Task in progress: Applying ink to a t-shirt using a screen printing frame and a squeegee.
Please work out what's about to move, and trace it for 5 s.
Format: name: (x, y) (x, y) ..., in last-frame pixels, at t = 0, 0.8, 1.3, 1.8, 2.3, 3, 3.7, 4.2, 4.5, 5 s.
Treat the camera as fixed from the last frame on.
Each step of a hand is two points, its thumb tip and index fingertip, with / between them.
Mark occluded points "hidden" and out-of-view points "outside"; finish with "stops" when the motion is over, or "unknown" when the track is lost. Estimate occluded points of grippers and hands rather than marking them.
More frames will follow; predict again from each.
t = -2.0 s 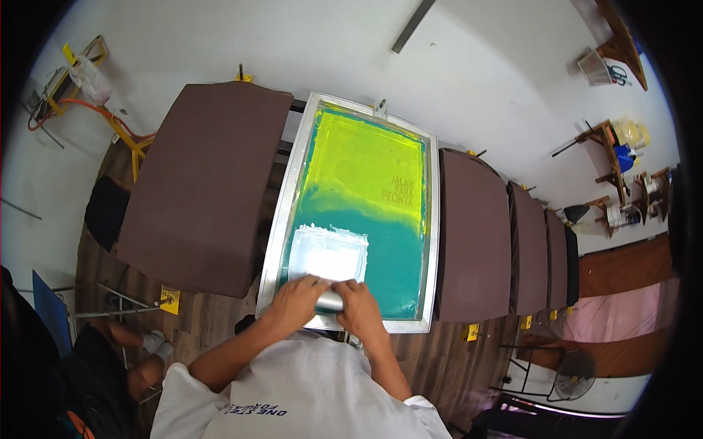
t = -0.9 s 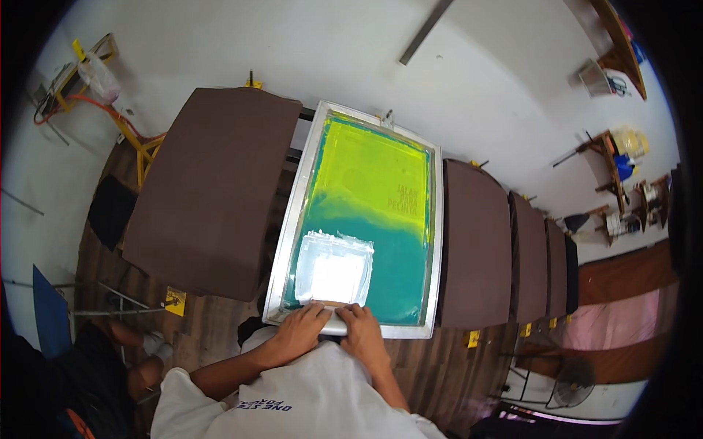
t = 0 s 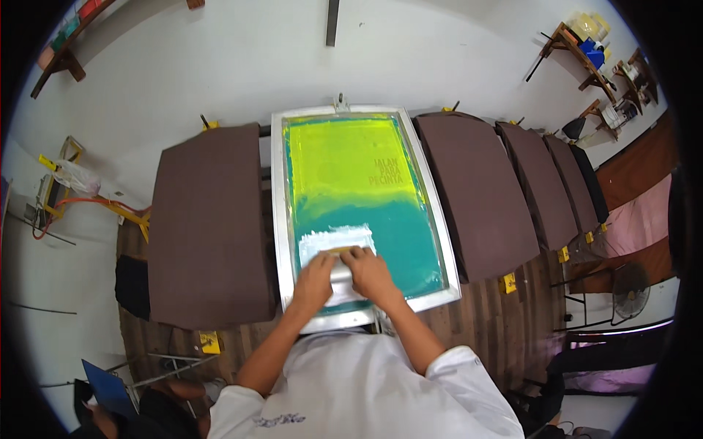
metal-handled squeegee: (341, 267) (341, 293) (344, 259) (351, 308) (348, 304) (347, 285) (346, 271) (346, 272) (350, 306) (342, 264)
left hand: (324, 276)/(334, 261) (323, 307)/(336, 283) (327, 267)/(339, 248) (333, 320)/(344, 298) (331, 317)/(340, 297) (332, 300)/(341, 279) (331, 280)/(340, 263) (329, 282)/(340, 264) (332, 318)/(344, 299) (326, 274)/(335, 259)
right hand: (357, 273)/(345, 258) (357, 304)/(345, 283) (364, 267)/(351, 250) (369, 315)/(353, 291) (367, 317)/(353, 291) (367, 296)/(353, 273) (361, 276)/(350, 259) (365, 277)/(352, 264) (367, 317)/(355, 296) (358, 271)/(349, 255)

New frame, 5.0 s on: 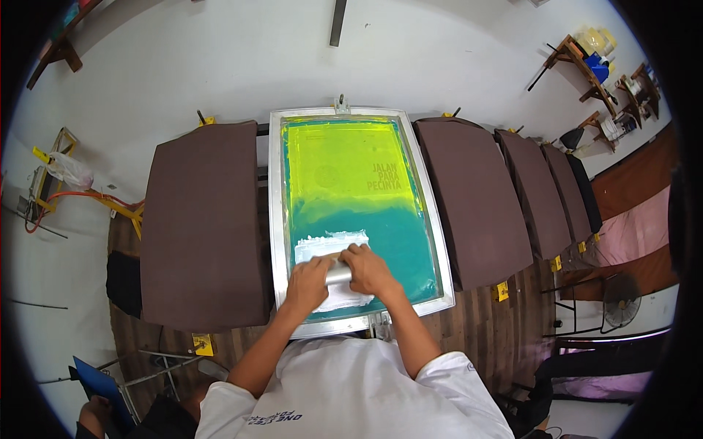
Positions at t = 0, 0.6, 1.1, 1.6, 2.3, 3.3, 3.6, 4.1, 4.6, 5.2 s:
metal-handled squeegee: (337, 271) (336, 273) (335, 279) (341, 303) (340, 316) (330, 269) (334, 302) (336, 274) (332, 270) (340, 321)
left hand: (321, 281)/(331, 266) (321, 281)/(333, 266) (318, 288)/(330, 270) (327, 312)/(335, 299) (323, 328)/(334, 310) (316, 277)/(328, 260) (318, 313)/(329, 295) (319, 284)/(331, 269) (316, 278)/(326, 262) (322, 329)/(333, 313)
right hand: (353, 279)/(344, 263) (352, 279)/(344, 263) (353, 285)/(343, 271) (357, 314)/(349, 295) (354, 330)/(347, 307) (347, 277)/(341, 262) (348, 308)/(345, 293) (352, 281)/(345, 266) (352, 275)/(342, 261) (355, 324)/(348, 308)

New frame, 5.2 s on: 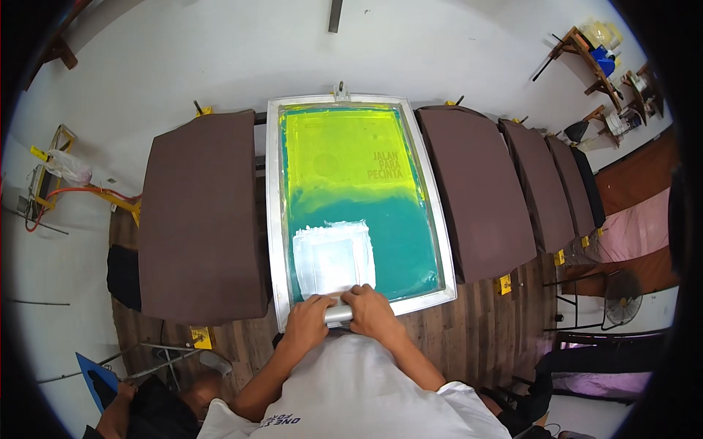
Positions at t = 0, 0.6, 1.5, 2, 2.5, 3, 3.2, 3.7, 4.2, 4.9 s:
metal-handled squeegee: (339, 311) (350, 262) (346, 301) (343, 295) (345, 276) (346, 259) (344, 293) (345, 267) (339, 282) (334, 284)
left hand: (321, 319)/(332, 303) (333, 267)/(344, 254) (328, 310)/(338, 294) (322, 303)/(336, 288) (326, 282)/(339, 266) (328, 266)/(339, 252) (331, 299)/(338, 287) (329, 278)/(336, 264) (329, 298)/(334, 276) (318, 308)/(331, 277)
right hand: (355, 314)/(347, 297) (365, 267)/(358, 253) (365, 309)/(350, 290) (360, 303)/(349, 287) (361, 284)/(349, 264) (360, 265)/(348, 250) (364, 302)/(348, 282) (363, 273)/(349, 257) (361, 290)/(346, 269) (347, 295)/(336, 274)

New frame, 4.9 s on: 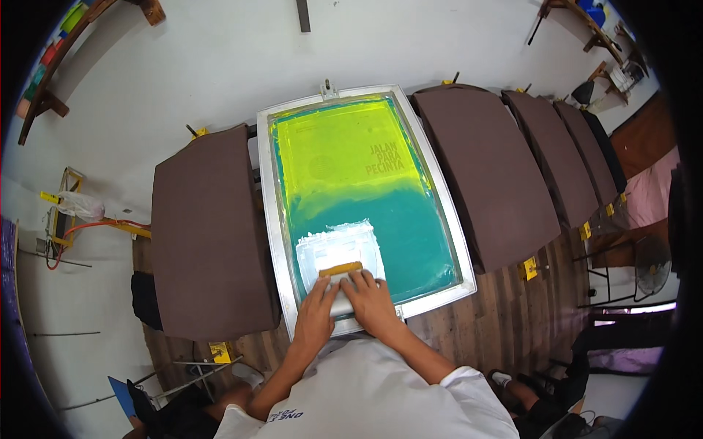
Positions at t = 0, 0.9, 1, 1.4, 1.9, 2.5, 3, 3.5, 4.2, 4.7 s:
metal-handled squeegee: (343, 290) (345, 307) (343, 298) (343, 302) (349, 313) (346, 297) (337, 265) (346, 306) (347, 297) (347, 294)
left hand: (330, 316)/(338, 284) (330, 332)/(340, 302) (325, 327)/(337, 296) (329, 332)/(339, 302) (333, 340)/(343, 310) (334, 323)/(341, 292) (319, 273)/(333, 253) (332, 318)/(348, 302) (327, 309)/(340, 285) (329, 310)/(340, 286)
right hand: (358, 300)/(344, 279) (361, 314)/(347, 293) (360, 314)/(346, 293) (358, 315)/(347, 297) (361, 323)/(350, 304) (369, 309)/(349, 287) (354, 267)/(344, 251) (367, 311)/(358, 300) (367, 300)/(350, 283) (367, 304)/(354, 284)

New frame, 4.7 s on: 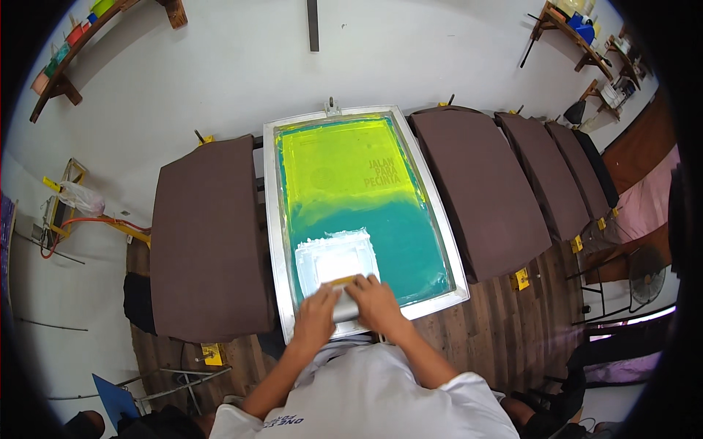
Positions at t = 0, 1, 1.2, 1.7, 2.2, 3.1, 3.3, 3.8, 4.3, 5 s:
metal-handled squeegee: (344, 300) (348, 316) (341, 270) (346, 316) (348, 307) (349, 320) (333, 280) (342, 317) (343, 301) (332, 262)
left hand: (325, 316)/(337, 291) (331, 329)/(344, 303) (323, 280)/(335, 255) (327, 330)/(342, 301) (328, 324)/(340, 299) (330, 336)/(342, 309) (315, 293)/(328, 268) (324, 333)/(339, 307) (326, 316)/(339, 294) (317, 271)/(328, 255)
right hand: (363, 311)/(351, 290) (368, 322)/(353, 302) (360, 273)/(348, 258) (365, 322)/(354, 302) (363, 320)/(352, 296) (369, 327)/(354, 306) (354, 283)/(341, 265) (362, 327)/(349, 304) (361, 311)/(349, 290) (349, 268)/(341, 255)

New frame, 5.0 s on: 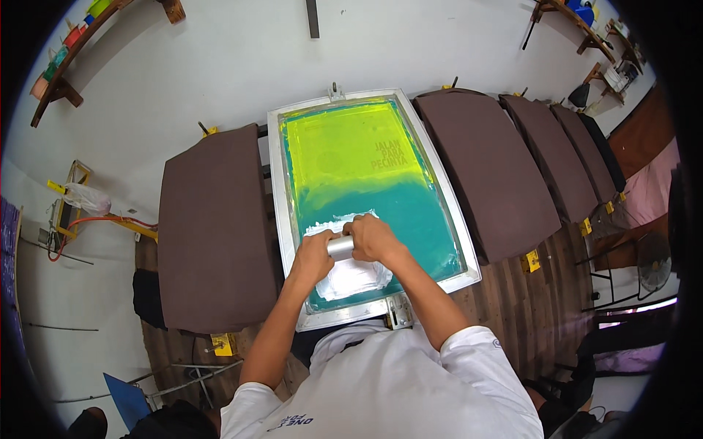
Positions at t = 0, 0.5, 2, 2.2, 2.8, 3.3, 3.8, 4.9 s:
metal-handled squeegee: (341, 246) (354, 289) (352, 272) (359, 294) (362, 294) (362, 294) (362, 297) (357, 293)
left hand: (326, 255)/(336, 238) (338, 300)/(349, 278) (337, 283)/(345, 264) (343, 306)/(351, 287) (348, 310)/(352, 290) (348, 309)/(352, 288) (347, 315)/(351, 291) (345, 306)/(349, 286)
right hand: (357, 251)/(349, 238) (372, 295)/(361, 277) (368, 277)/(358, 260) (375, 303)/(364, 283) (409, 319)/(420, 323) (407, 316)/(411, 324) (404, 318)/(405, 329) (401, 321)/(418, 337)

